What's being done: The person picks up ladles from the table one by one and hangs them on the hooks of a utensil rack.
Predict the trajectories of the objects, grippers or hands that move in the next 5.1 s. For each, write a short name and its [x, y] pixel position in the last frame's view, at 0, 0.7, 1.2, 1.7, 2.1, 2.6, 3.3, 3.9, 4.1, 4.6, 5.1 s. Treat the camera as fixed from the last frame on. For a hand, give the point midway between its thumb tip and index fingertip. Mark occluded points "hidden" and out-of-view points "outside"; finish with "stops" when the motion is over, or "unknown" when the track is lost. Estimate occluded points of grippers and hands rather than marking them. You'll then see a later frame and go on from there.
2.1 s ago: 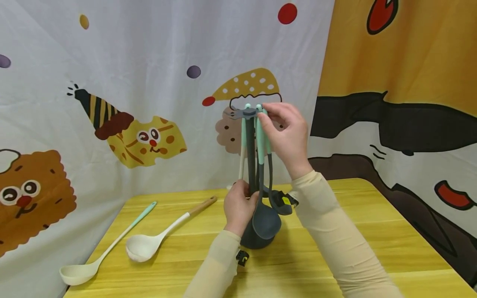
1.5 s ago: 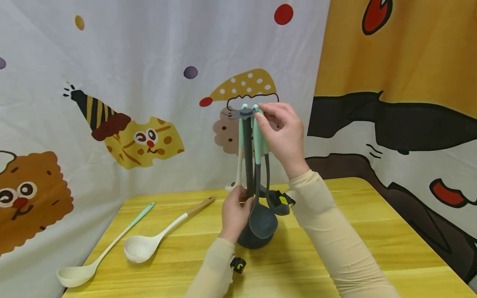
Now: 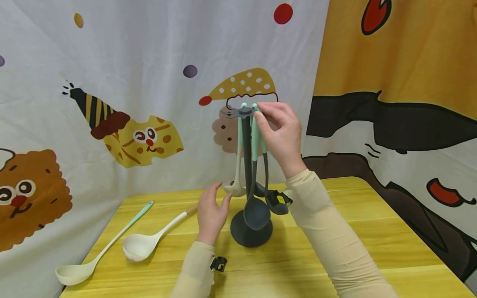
white ladle with wooden handle: [163, 231] [163, 231] [163, 231] [163, 231] [163, 231] [163, 231] [164, 230] [165, 230] [167, 225] [173, 214] [187, 198]
left hand: [227, 189] [220, 194] [216, 196] [211, 197] [204, 201] [194, 209] [186, 217] [185, 215] [186, 213] [189, 202] [195, 190]

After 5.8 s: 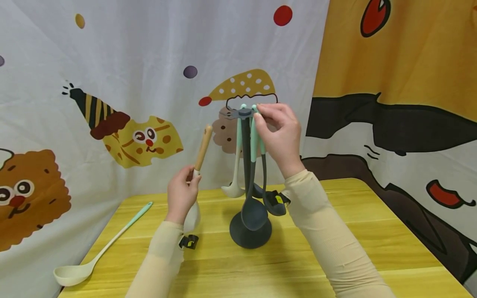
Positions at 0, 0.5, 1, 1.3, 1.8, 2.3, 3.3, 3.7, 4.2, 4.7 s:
white ladle with wooden handle: [195, 179] [198, 170] [203, 165] [205, 164] [209, 165] [216, 166] [224, 165] stops
left hand: [200, 172] [203, 163] [208, 159] [209, 159] [215, 160] [221, 163] [223, 164] [220, 170] [214, 178] [203, 185]

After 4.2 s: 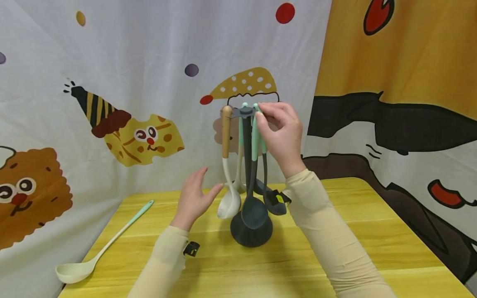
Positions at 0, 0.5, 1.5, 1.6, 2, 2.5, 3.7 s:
left hand: [215, 176] [204, 184] [169, 195] [165, 195] [149, 201] [133, 212] [124, 239]

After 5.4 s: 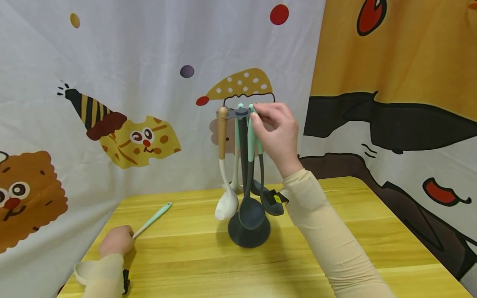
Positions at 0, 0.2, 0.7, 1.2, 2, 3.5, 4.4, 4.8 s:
cream ladle with mint handle: [121, 248] [128, 245] [145, 234] [158, 225] [167, 214] [184, 188] [201, 177] [211, 176]
left hand: [133, 242] [139, 240] [154, 231] [167, 224] [172, 211] [187, 192] [204, 184] [214, 183]

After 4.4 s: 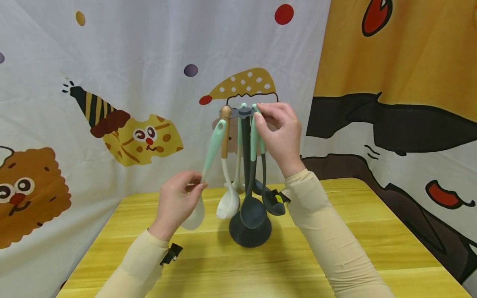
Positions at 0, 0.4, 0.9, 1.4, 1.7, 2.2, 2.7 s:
cream ladle with mint handle: [204, 176] [214, 175] [220, 175] [225, 177] [229, 180] [235, 180] [236, 179]
left hand: [206, 183] [216, 182] [223, 183] [227, 185] [231, 187] [236, 189] [237, 188]

